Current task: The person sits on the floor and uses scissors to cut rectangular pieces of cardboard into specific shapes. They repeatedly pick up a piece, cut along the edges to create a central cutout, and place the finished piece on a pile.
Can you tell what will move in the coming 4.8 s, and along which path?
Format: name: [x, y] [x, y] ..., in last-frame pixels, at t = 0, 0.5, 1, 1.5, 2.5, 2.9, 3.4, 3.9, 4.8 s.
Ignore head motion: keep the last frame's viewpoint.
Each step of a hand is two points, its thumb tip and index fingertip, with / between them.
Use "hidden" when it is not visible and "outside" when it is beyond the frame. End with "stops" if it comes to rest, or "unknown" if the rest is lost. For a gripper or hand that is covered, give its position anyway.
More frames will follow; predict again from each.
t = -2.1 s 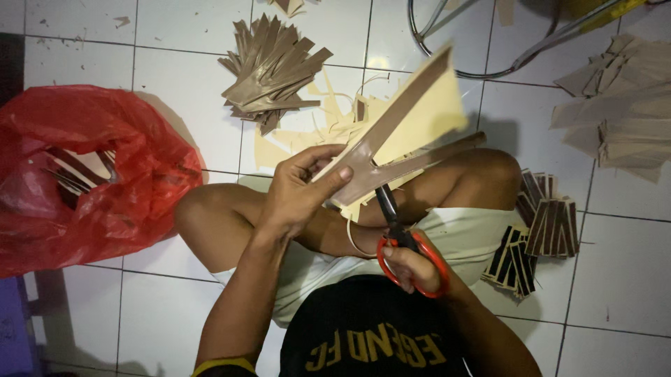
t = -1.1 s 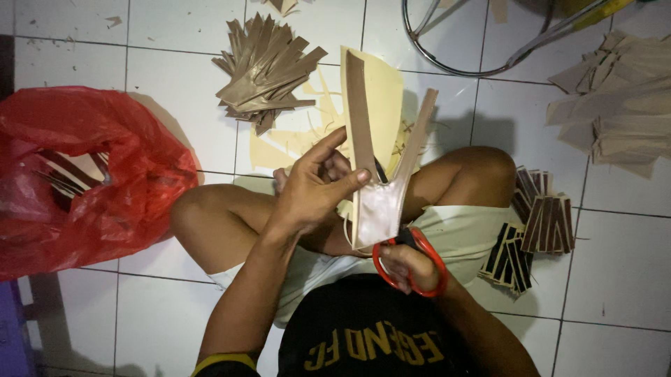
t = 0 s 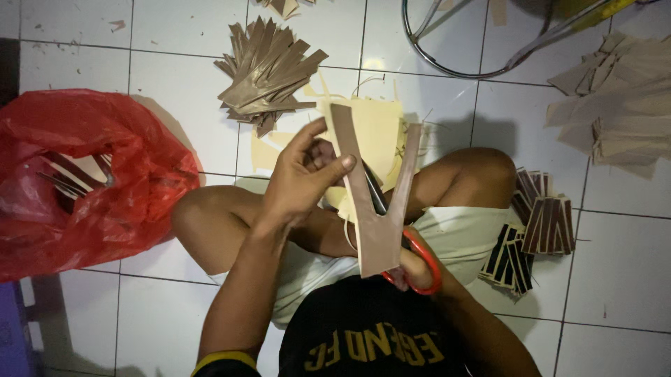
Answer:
red-handled scissors: [398, 232] [394, 228] [398, 226] [401, 221] [417, 222] [389, 230] [390, 229] [394, 227] [396, 235]
brown V-shaped cardboard piece: [380, 228] [386, 250] [372, 272] [371, 286] [343, 217] [293, 78] [313, 78] [335, 106] [335, 153]
left hand: [353, 158]/[339, 115] [354, 170]/[341, 129] [361, 172]/[361, 157] [376, 183]/[376, 181] [305, 138]/[302, 127] [349, 165]/[348, 151] [362, 183]/[359, 154] [365, 181]/[358, 152] [326, 146]/[334, 132]
right hand: [390, 245]/[378, 255] [390, 246]/[378, 241] [384, 238]/[380, 242] [385, 230]/[377, 234] [402, 230]/[402, 238] [381, 246]/[380, 249] [382, 244]/[387, 258] [382, 238]/[385, 254] [391, 252]/[393, 265]

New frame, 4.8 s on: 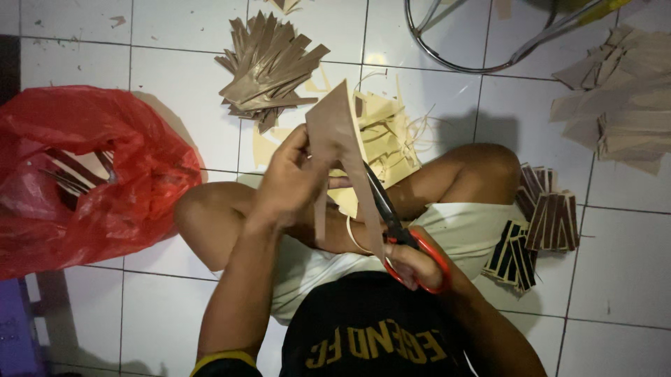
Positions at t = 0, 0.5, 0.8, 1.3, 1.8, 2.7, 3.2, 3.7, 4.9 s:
red-handled scissors: [398, 231] [401, 219] [400, 219] [403, 215] [447, 213] [436, 214] [448, 199] [416, 221] [396, 219]
brown V-shaped cardboard piece: [338, 149] [353, 173] [362, 182] [367, 197] [253, 83] [267, 85] hidden hidden hidden
brown V-shaped cardboard piece: hidden hidden hidden hidden [357, 107] [372, 113] [386, 171] [327, 141] [326, 147]
left hand: [329, 142]/[336, 127] [357, 164]/[349, 124] [362, 168]/[354, 131] [368, 182]/[361, 147] [227, 91]/[203, 85] [374, 107]/[366, 108] [336, 103]/[338, 97] [355, 147]/[353, 147] [361, 156]/[361, 157]
right hand: [394, 249]/[395, 261] [389, 234]/[387, 251] [388, 231]/[383, 245] [393, 226]/[388, 242] [432, 216]/[432, 236] [421, 219]/[419, 223] [422, 206]/[417, 204] [397, 219]/[397, 232] [381, 226]/[379, 229]

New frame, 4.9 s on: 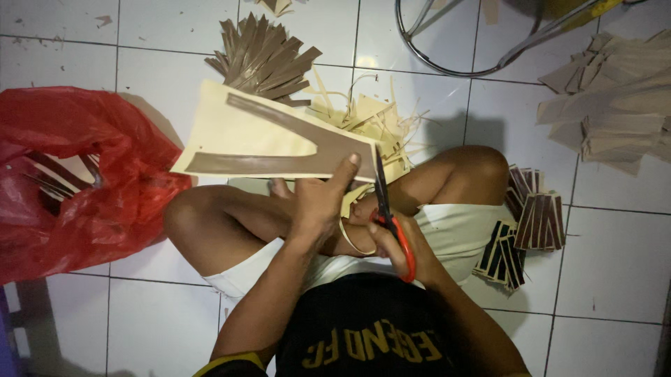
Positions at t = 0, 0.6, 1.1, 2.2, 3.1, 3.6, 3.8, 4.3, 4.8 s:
red-handled scissors: [389, 221] [393, 225] [387, 230] [392, 226] [397, 215] [405, 218] [408, 228] [416, 230] [396, 229]
brown V-shaped cardboard piece: [320, 150] [310, 147] [331, 157] [348, 186] [358, 215] [334, 235] [320, 250] [302, 239] [315, 105]
left hand: [355, 158]/[354, 160] [334, 152]/[335, 145] [351, 172]/[350, 167] [359, 169]/[353, 164] [368, 182]/[364, 174] [353, 207]/[344, 186] [345, 227]/[346, 203] [330, 194]/[341, 176] [340, 157]/[339, 136]
right hand: [374, 228]/[373, 231] [376, 231]/[378, 242] [380, 246]/[383, 259] [378, 239]/[386, 256] [386, 225]/[381, 243] [392, 232]/[394, 244] [400, 247]/[402, 242] [408, 248]/[417, 254] [386, 244]/[389, 253]

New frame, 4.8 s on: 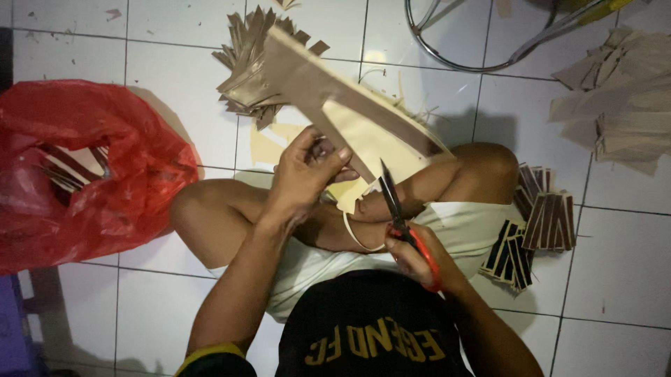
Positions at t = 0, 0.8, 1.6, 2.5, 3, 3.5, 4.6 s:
brown V-shaped cardboard piece: [321, 99] [358, 117] [357, 125] [353, 148] [358, 142] [365, 150] [381, 177]
left hand: [346, 152]/[344, 131] [351, 150]/[353, 134] [355, 160]/[356, 139] [345, 152]/[347, 125] [354, 155]/[361, 154] [359, 167]/[361, 152] [370, 174]/[364, 142]
right hand: [390, 242]/[393, 250] [390, 246]/[400, 262] [388, 242]/[395, 257] [391, 245]/[399, 260] [388, 243]/[395, 256] [392, 241]/[403, 255] [388, 247]/[394, 257]

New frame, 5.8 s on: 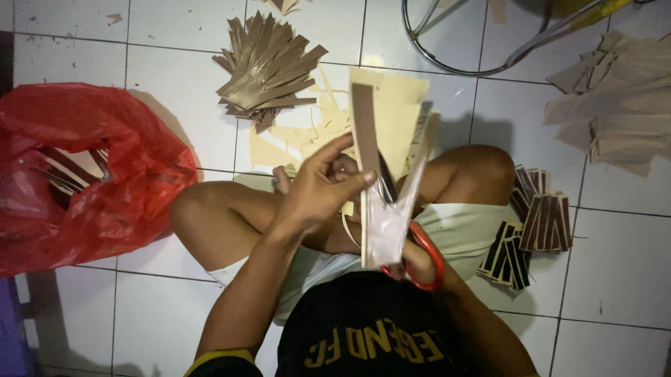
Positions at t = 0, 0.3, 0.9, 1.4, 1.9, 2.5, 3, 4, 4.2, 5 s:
red-handled scissors: [407, 232] [404, 229] [396, 225] [396, 213] [404, 223] [385, 224] [388, 224] [390, 226] [394, 220] [395, 221]
brown V-shaped cardboard piece: [387, 214] [385, 224] [391, 255] [336, 273] [320, 271] [280, 77] [307, 75] [335, 117] [344, 132] [345, 155]
left hand: [371, 177]/[357, 135] [363, 173]/[344, 128] [360, 160]/[348, 126] [370, 177]/[375, 171] [364, 189]/[364, 186] [345, 161]/[346, 144] [362, 178]/[363, 159] [356, 162]/[345, 131] [365, 178]/[359, 154] [353, 154]/[349, 136]
right hand: [390, 238]/[383, 249] [390, 236]/[375, 243] [387, 236]/[372, 227] [387, 231]/[384, 231] [391, 232]/[397, 236] [377, 240]/[376, 245] [381, 241]/[386, 254] [380, 239]/[378, 250] [382, 234]/[382, 253] [387, 234]/[382, 248]

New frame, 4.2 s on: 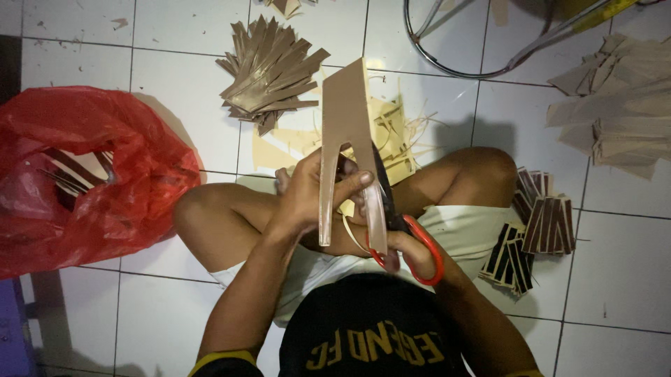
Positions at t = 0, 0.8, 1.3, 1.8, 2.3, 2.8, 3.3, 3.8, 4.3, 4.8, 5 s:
red-handled scissors: [396, 222] [397, 223] [400, 221] [400, 221] [395, 215] [394, 213] [396, 215] [417, 214] [419, 221] [430, 218] [440, 217]
brown V-shaped cardboard piece: [346, 134] [347, 157] [358, 176] [365, 184] [360, 185] [367, 197] [361, 196] [260, 97] [273, 92] hidden hidden
bunch of cream cardboard scraps: [382, 138] [382, 138] [382, 138] [382, 138] [382, 138] [382, 138] [382, 138] [382, 138] [356, 146] [366, 132] [363, 113]
left hand: [367, 180]/[361, 157] [355, 156]/[351, 138] [366, 171]/[360, 134] [369, 179]/[368, 150] [368, 163]/[360, 130] [368, 173]/[363, 151] [366, 169]/[361, 145] [224, 103]/[220, 91] [384, 193]/[368, 146] [358, 152]/[351, 130] [347, 127]/[351, 121]
right hand: [384, 236]/[384, 255] [389, 236]/[384, 250] [391, 234]/[384, 247] [394, 237]/[386, 248] [384, 224]/[378, 243] [386, 227]/[383, 245] [389, 224]/[382, 239] [405, 223]/[407, 231] [405, 226]/[409, 240] [414, 222]/[411, 222] [425, 220]/[424, 234]

